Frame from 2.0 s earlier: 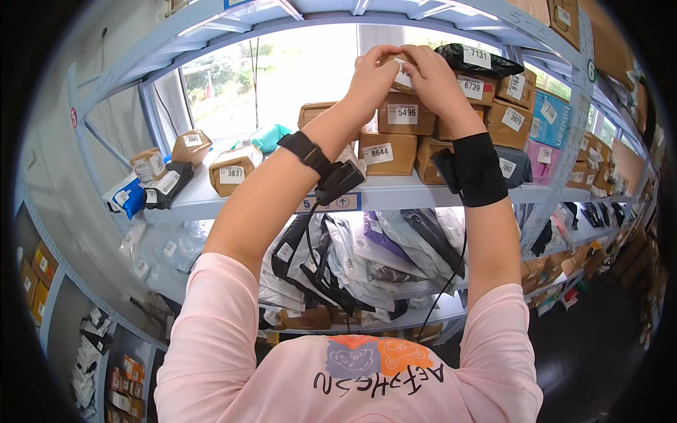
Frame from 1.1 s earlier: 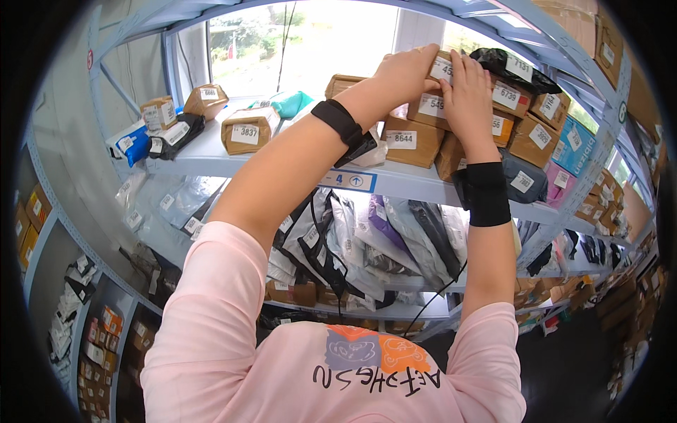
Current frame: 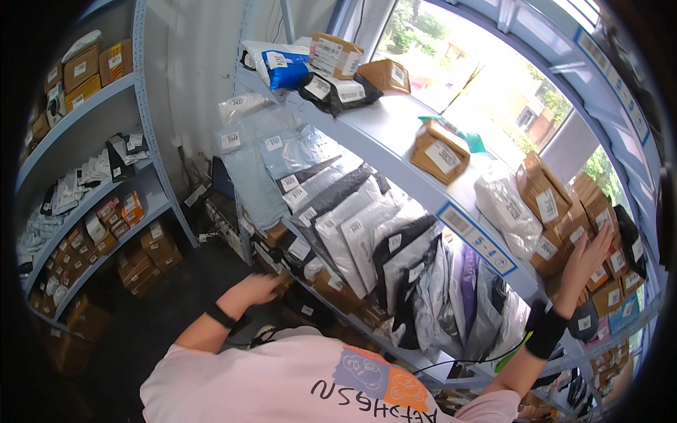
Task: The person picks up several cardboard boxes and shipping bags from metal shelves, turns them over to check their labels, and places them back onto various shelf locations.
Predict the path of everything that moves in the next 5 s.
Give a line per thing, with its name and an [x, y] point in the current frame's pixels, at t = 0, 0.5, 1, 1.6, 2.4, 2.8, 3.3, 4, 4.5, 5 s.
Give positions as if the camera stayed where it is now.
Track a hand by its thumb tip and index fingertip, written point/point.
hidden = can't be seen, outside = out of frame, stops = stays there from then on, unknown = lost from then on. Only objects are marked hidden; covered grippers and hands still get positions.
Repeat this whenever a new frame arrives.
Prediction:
brown cardboard box labeled 6885: [385, 77] [385, 77] [385, 77] [376, 64] [545, 93] [565, 147] [566, 148] [567, 160] stops
brown cardboard box labeled 3837: [441, 152] [441, 152] [441, 152] [441, 152] [441, 152] [441, 152] [441, 152] [441, 152] [441, 141] [404, 111]
left hand: [276, 296]/[280, 282] [266, 239]/[272, 227] [302, 130]/[320, 113] [337, 65]/[347, 48] [529, 105]/[523, 83] [580, 137]/[564, 130] [569, 146]/[557, 150] [524, 112]/[515, 90] [436, 135]/[424, 115] [386, 114]/[375, 88]
right hand: [588, 233]/[607, 222] [434, 234]/[439, 210] [394, 41]/[409, 37] [368, 57]/[389, 56] [544, 94]/[577, 90] [569, 141]/[586, 132] [576, 175]/[592, 155] [572, 187]/[589, 163] [453, 160]/[474, 140] [395, 137]/[416, 103]

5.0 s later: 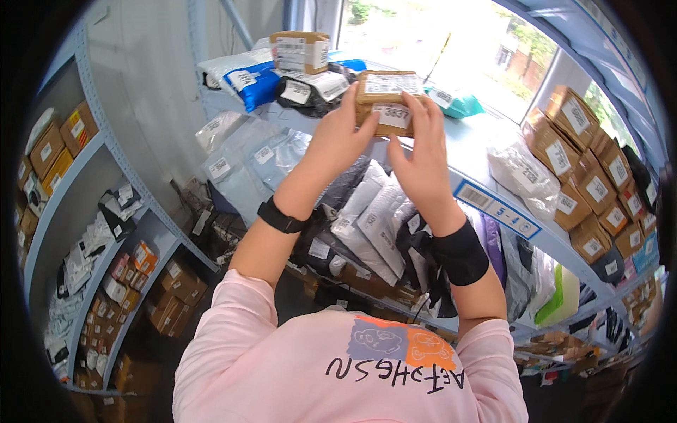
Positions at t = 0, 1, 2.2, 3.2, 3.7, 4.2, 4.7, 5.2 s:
brown cardboard box labeled 3837: [388, 105] [330, 105] [350, 95] [462, 135] stops
small cardboard box labeled 7991: [299, 52] [299, 52] [447, 72] [480, 102] [472, 105] [475, 106] stops
teal shipping bag labeled 6953: [453, 103] [453, 103] [453, 103] [453, 103] [428, 96] [464, 55] [495, 84] [510, 92]
left hand: [369, 114]/[348, 86] [252, 121]/[252, 110] [346, 98]/[341, 71] [445, 113]/[437, 100] [415, 101]/[402, 86] [437, 61]/[418, 65] [467, 78]/[448, 71] [445, 122]/[445, 85]
right hand: [387, 140]/[401, 96] [304, 71]/[325, 38] [437, 83]/[464, 76] [489, 113]/[498, 88] [474, 118]/[484, 98] [476, 121]/[488, 99] [527, 114]/[543, 91] [526, 165]/[539, 134]

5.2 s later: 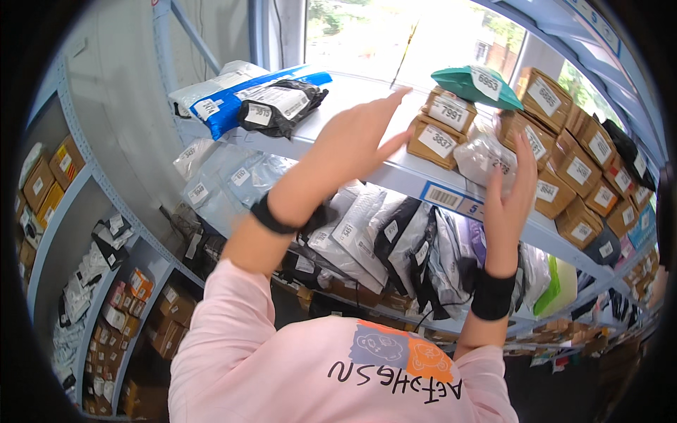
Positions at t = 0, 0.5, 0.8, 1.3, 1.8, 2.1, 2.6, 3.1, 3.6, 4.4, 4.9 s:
black wrapped parcel labeled 5615: [279, 107] [279, 107] [279, 107] [279, 107] [279, 107] [279, 107] [274, 111] [273, 115] [359, 129] [604, 91] [597, 98]
left hand: [404, 130]/[402, 91] [259, 263]/[263, 247] [254, 251]/[258, 240] [231, 237]/[238, 227] [218, 229]/[228, 216] [214, 230]/[222, 216] [224, 161]/[227, 138] [247, 152]/[228, 114] [314, 180]/[306, 116] [610, 102]/[592, 65] [595, 111]/[594, 86]
right hand: [499, 164]/[509, 129] [442, 269]/[442, 247] [381, 260]/[372, 239] [337, 252]/[327, 231] [313, 244]/[304, 224] [296, 229]/[290, 202] [271, 132]/[290, 126] [285, 117]/[283, 121] [400, 157]/[401, 134] [633, 125]/[627, 113] [622, 137]/[629, 130]

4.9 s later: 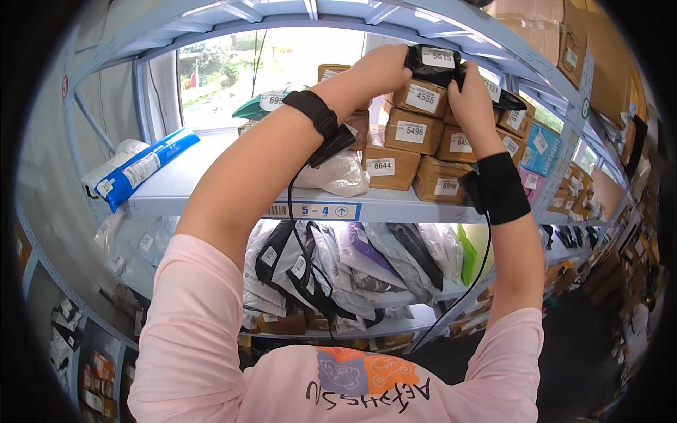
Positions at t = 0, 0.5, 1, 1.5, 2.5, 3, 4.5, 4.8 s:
white shipping bag labeled 0803: [109, 168] [109, 168] [109, 168] [115, 176] [58, 195] [86, 179] [160, 172] [171, 166]
blue shipping bag labeled 2474: [144, 168] [144, 168] [144, 168] [141, 177] [122, 177] [93, 167] stops
left hand: [406, 73]/[403, 50] [240, 188]/[242, 124] [80, 218]/[82, 214] [98, 188]/[107, 195] [44, 218]/[40, 212] [72, 206]/[78, 190] [160, 186]/[163, 161] [176, 183]/[183, 161]
right hand: [454, 81]/[463, 70] [318, 165]/[314, 120] [103, 243]/[93, 216] [102, 214]/[99, 187] [112, 209]/[111, 183] [105, 229]/[92, 183] [179, 184]/[179, 164] [188, 191]/[193, 171]

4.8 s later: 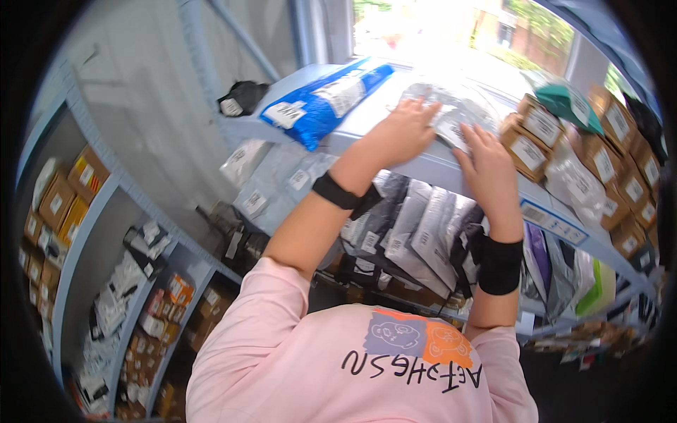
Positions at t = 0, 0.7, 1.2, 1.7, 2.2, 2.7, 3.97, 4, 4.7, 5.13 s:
white shipping bag labeled 0803: [453, 111] [423, 105] [423, 105] [423, 105] [423, 105] [443, 117] [431, 115] stops
blue shipping bag labeled 2474: [326, 100] [318, 107] [332, 96] [461, 101] [485, 117] [483, 114] stops
thin black shipping bag: [242, 98] [242, 98] [242, 98] [242, 98] [242, 98] [242, 98] [264, 107] [274, 106] [351, 151] [361, 163]
left hand: [427, 129]/[435, 102] [292, 114]/[291, 123] [305, 125]/[328, 118] [446, 116]/[460, 114] [494, 131]/[499, 138] [399, 98]/[384, 99] [233, 113]/[241, 118] [238, 116]/[246, 120] [330, 161]/[345, 148] [338, 170]/[363, 152]
right hand: [457, 149]/[465, 126] [397, 160]/[399, 124] [355, 171]/[357, 115] [478, 157]/[492, 104] [496, 159]/[504, 128] [495, 147]/[495, 119] [363, 168]/[366, 121] [347, 173]/[355, 119] [358, 178]/[365, 161] [379, 217]/[397, 169]

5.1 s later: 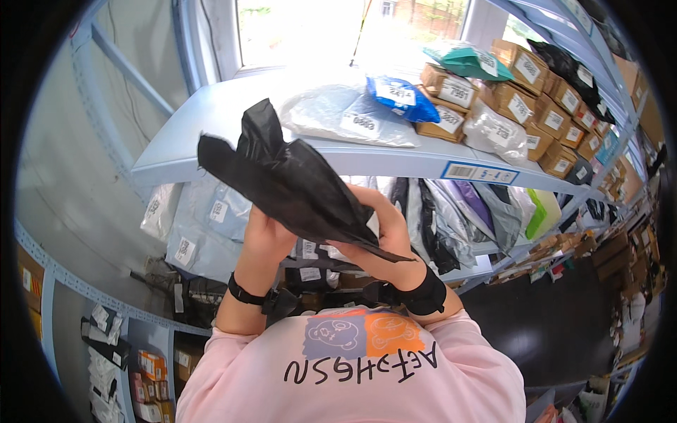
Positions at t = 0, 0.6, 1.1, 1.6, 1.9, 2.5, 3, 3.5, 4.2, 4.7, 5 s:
thin black shipping bag: [291, 185] [521, 78] [518, 36] [519, 30] [519, 30] [519, 30] [519, 30] [519, 30] hidden hidden hidden
left hand: [271, 202]/[292, 174] [318, 175]/[311, 138] [357, 220]/[353, 188] [326, 278]/[324, 261] [277, 331]/[280, 316] [302, 403]/[301, 398] [341, 368]/[340, 365] [411, 352]/[408, 355] [451, 307]/[448, 305] [484, 292]/[482, 293] [543, 269]/[546, 271]
right hand: [332, 240]/[339, 185] [523, 127]/[528, 103] [534, 44]/[529, 25] [561, 151]/[566, 121] [528, 264]/[523, 250] [470, 410]/[467, 405] [497, 374]/[494, 371] [523, 369]/[520, 366] [527, 392]/[527, 389] [565, 363]/[566, 357] [603, 319]/[604, 312]

